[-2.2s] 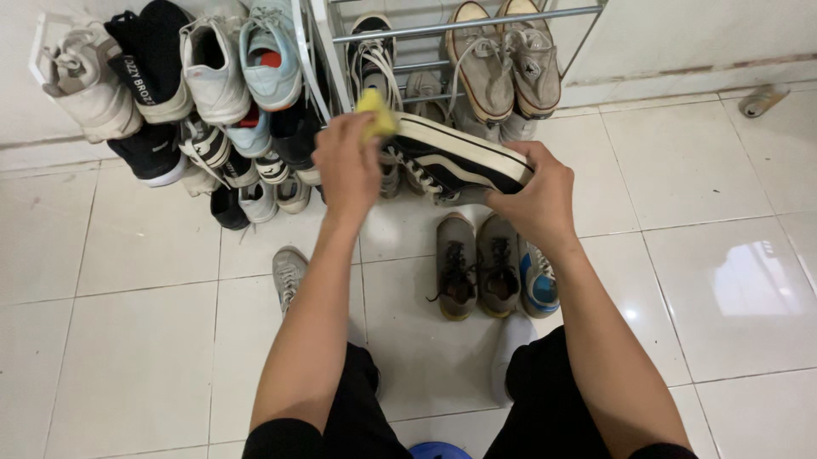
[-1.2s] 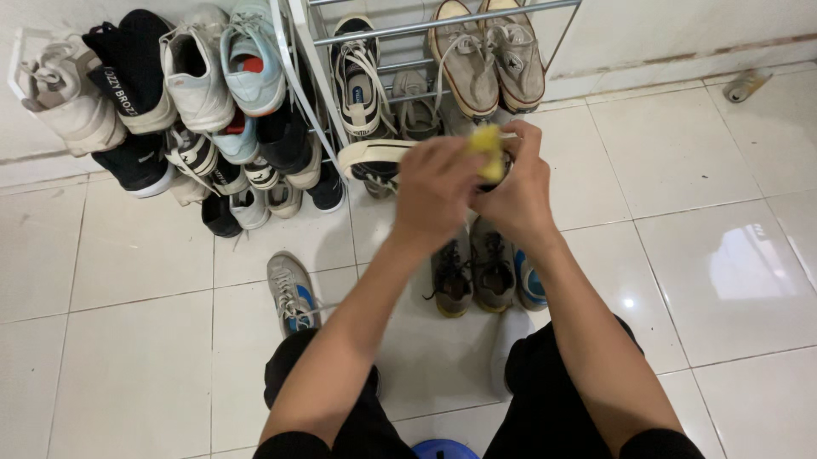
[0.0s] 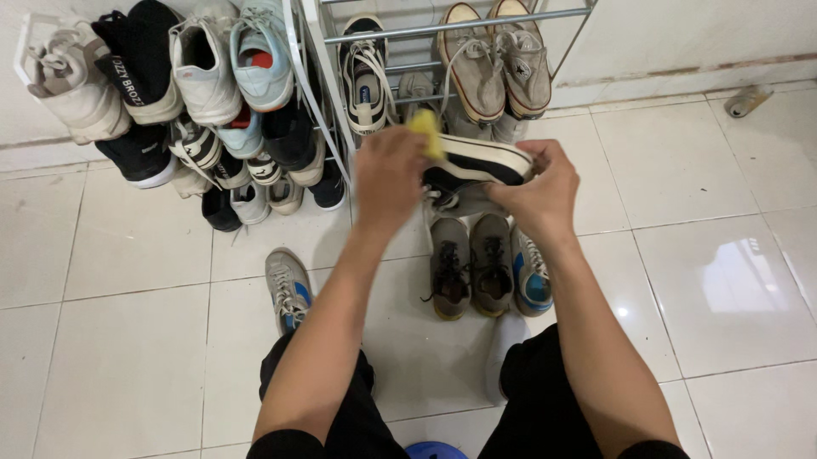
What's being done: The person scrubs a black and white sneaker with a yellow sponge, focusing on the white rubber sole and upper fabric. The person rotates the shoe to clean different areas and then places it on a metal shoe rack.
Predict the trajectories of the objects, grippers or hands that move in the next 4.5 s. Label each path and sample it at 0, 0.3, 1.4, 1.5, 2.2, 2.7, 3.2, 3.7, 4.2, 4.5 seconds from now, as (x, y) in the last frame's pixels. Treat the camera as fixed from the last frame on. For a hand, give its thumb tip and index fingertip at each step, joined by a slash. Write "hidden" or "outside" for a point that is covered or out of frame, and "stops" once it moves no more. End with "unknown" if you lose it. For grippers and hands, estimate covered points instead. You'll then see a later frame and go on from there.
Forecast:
black and white sneaker: (452, 166) (441, 162) (457, 159) (458, 156) (458, 152) (451, 165) (450, 158) (435, 156) (446, 156) (420, 165)
yellow sponge: (425, 134) (469, 147) (348, 121) (349, 119) (395, 106) (368, 124) (395, 119) (453, 153) (387, 114) (467, 151)
left hand: (419, 160)/(422, 142) (448, 171)/(460, 151) (359, 132)/(347, 111) (364, 131)/(350, 110) (413, 135)/(399, 115) (382, 136)/(368, 123) (403, 142)/(393, 117) (446, 169)/(450, 162) (397, 140)/(389, 133) (449, 173)/(459, 160)
right hand: (490, 186)/(520, 151) (490, 190)/(513, 149) (525, 193)/(526, 144) (526, 185)/(523, 141) (500, 168)/(516, 150) (491, 175)/(507, 152) (497, 168)/(507, 152) (492, 171)/(495, 156) (494, 173)/(506, 148) (474, 179)/(480, 151)

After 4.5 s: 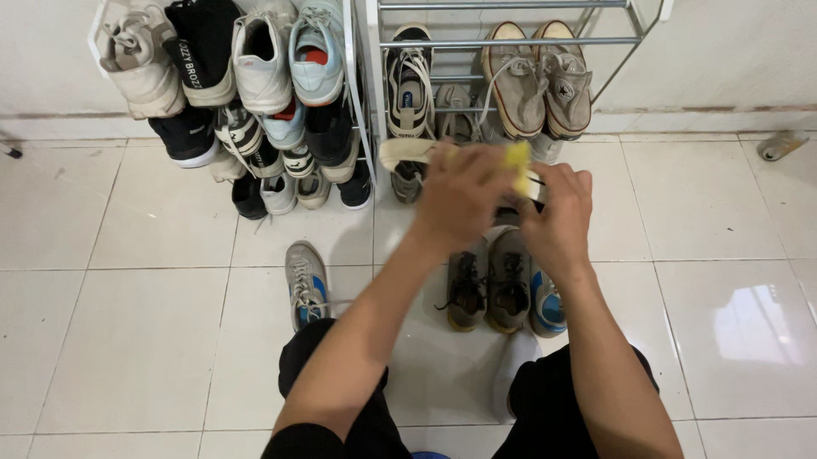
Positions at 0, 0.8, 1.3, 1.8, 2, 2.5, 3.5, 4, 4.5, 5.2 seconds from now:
black and white sneaker: (465, 175) (471, 184) (485, 180) (486, 181) (483, 184) (486, 170) (487, 189) (472, 188) (477, 182) (499, 177)
yellow sponge: (516, 166) (496, 156) (454, 132) (413, 139) (416, 146) (404, 133) (490, 152) (507, 160) (519, 167) (410, 143)
left hand: (494, 186)/(506, 174) (489, 178)/(493, 165) (458, 157)/(456, 148) (434, 160)/(408, 132) (435, 174)/(414, 140) (409, 161)/(400, 130) (497, 179)/(503, 143) (508, 189)/(518, 155) (515, 189)/(532, 159) (425, 152)/(410, 120)
right hand: (516, 195)/(526, 168) (515, 200)/(530, 172) (526, 194)/(544, 166) (530, 194)/(541, 168) (527, 195)/(541, 169) (553, 204)/(566, 152) (524, 218)/(553, 170) (518, 219)/(542, 171) (529, 214)/(553, 171) (572, 205)/(586, 162)

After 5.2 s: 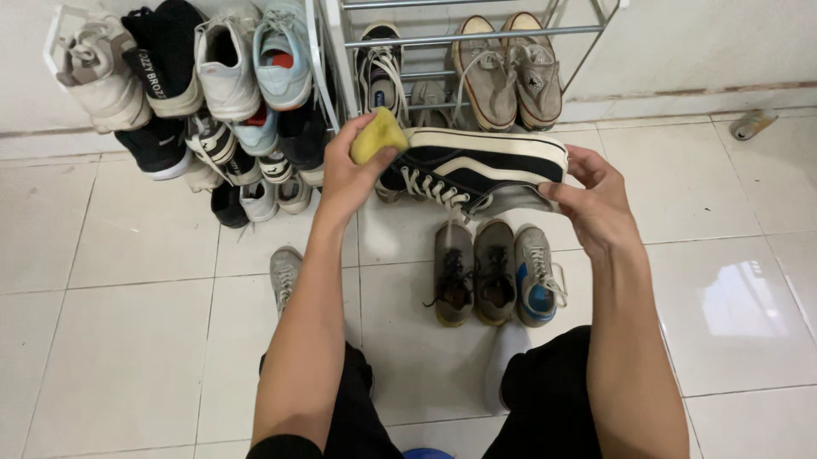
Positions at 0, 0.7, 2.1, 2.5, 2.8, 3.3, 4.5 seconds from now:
black and white sneaker: (470, 166) (456, 182) (481, 171) (473, 173) (471, 179) (451, 170) (471, 158)
yellow sponge: (378, 136) (436, 148) (433, 133) (461, 147) (464, 152) (473, 154) (382, 127)
left hand: (394, 145)/(377, 113) (436, 176)/(436, 148) (437, 154)/(423, 118) (467, 165)/(450, 128) (469, 170)/(455, 131) (468, 173)/(462, 137) (389, 134)/(372, 109)
right hand: (542, 189)/(555, 147) (515, 213)/(521, 163) (535, 196)/(556, 149) (516, 197)/(542, 148) (506, 203)/(531, 152) (508, 194)/(527, 151) (532, 185)/(552, 145)

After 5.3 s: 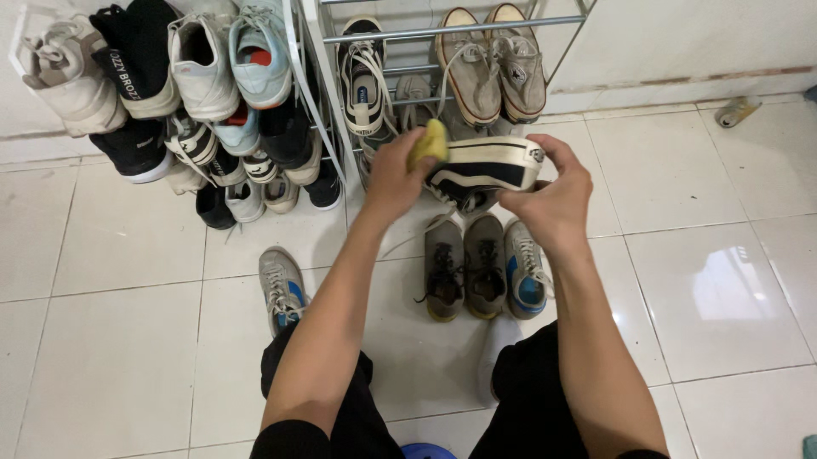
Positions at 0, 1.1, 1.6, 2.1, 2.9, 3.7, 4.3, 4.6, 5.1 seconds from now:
black and white sneaker: (466, 167) (437, 177) (439, 161) (454, 156) (449, 168) (466, 172) (454, 165) (444, 170) (439, 198)
yellow sponge: (430, 144) (482, 155) (440, 139) (377, 126) (414, 134) (450, 150) (466, 148) (457, 158) (419, 147)
left hand: (436, 159)/(425, 128) (478, 176)/(467, 131) (443, 163)/(433, 123) (377, 148)/(361, 110) (417, 151)/(403, 120) (454, 167)/(442, 137) (473, 171)/(452, 128) (445, 188)/(442, 142) (424, 178)/(427, 145)
right hand: (500, 192)/(525, 138) (473, 196)/(499, 149) (504, 184)/(523, 140) (525, 180)/(530, 147) (508, 188)/(525, 140) (498, 198)/(519, 142) (490, 175)/(517, 138) (477, 178)/(509, 139) (472, 226)/(463, 140)

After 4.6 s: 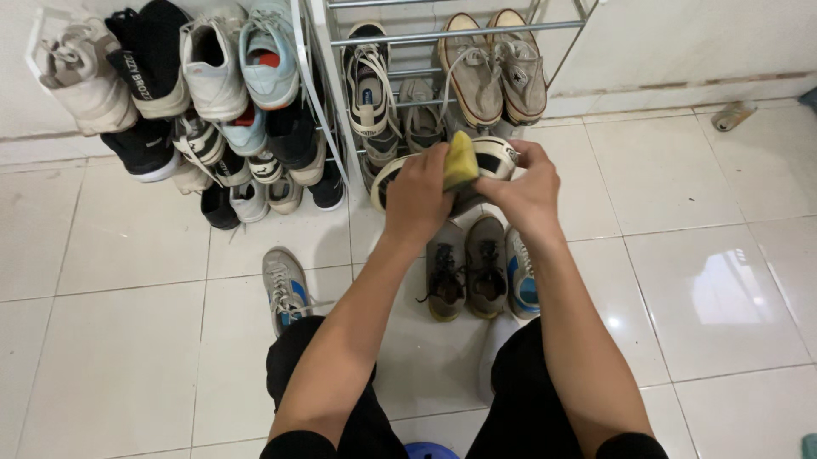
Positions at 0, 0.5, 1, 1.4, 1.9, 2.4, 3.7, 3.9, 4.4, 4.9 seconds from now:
black and white sneaker: (447, 172) (442, 198) (448, 193) (458, 199) (453, 203) (441, 196) (464, 190) stops
yellow sponge: (460, 161) (423, 149) (400, 129) (488, 172) (476, 171) (445, 164) (498, 173) (443, 141) (470, 153) (491, 164)
left hand: (448, 190)/(446, 145) (427, 179)/(431, 147) (410, 149)/(402, 112) (489, 192)/(487, 149) (476, 192)/(467, 154) (452, 184)/(437, 145) (505, 197)/(491, 151) (450, 156)/(429, 120) (473, 174)/(458, 134) (493, 185)/(481, 143)
right hand: (479, 180)/(510, 143) (474, 225)/(466, 142) (454, 206)/(479, 145) (451, 197)/(468, 156) (454, 213)/(474, 162) (447, 210)/(470, 155) (464, 190)/(483, 153) (465, 203)/(495, 150) (464, 193)/(497, 146) (469, 181)/(491, 153)

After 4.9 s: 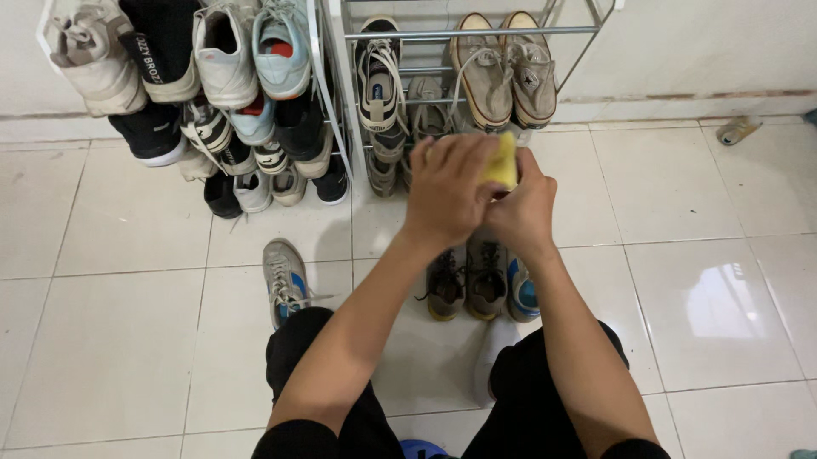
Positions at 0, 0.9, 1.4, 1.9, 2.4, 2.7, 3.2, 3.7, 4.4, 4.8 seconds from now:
black and white sneaker: (472, 185) (465, 154) (436, 181) (430, 177) (440, 174) (448, 174) (458, 170) (467, 162) (471, 168) (452, 171)
yellow sponge: (500, 162) (432, 172) (418, 184) (481, 183) (493, 181) (455, 166) (434, 157) (452, 159) (440, 152) (481, 175)
left hand: (501, 183)/(491, 141) (421, 192)/(427, 145) (397, 198)/(415, 159) (468, 205)/(478, 167) (481, 208)/(490, 166) (455, 184)/(456, 145) (437, 176)/(436, 137) (438, 178)/(450, 134) (437, 170)/(437, 130) (471, 199)/(478, 153)
right hand: (476, 179)/(499, 152) (506, 168)/(538, 124) (490, 215)/(507, 167) (477, 220)/(503, 166) (479, 211)/(503, 156) (480, 208)/(506, 154) (486, 205)/(512, 150) (501, 199)/(533, 141) (511, 207)/(533, 154) (500, 211)/(513, 161)

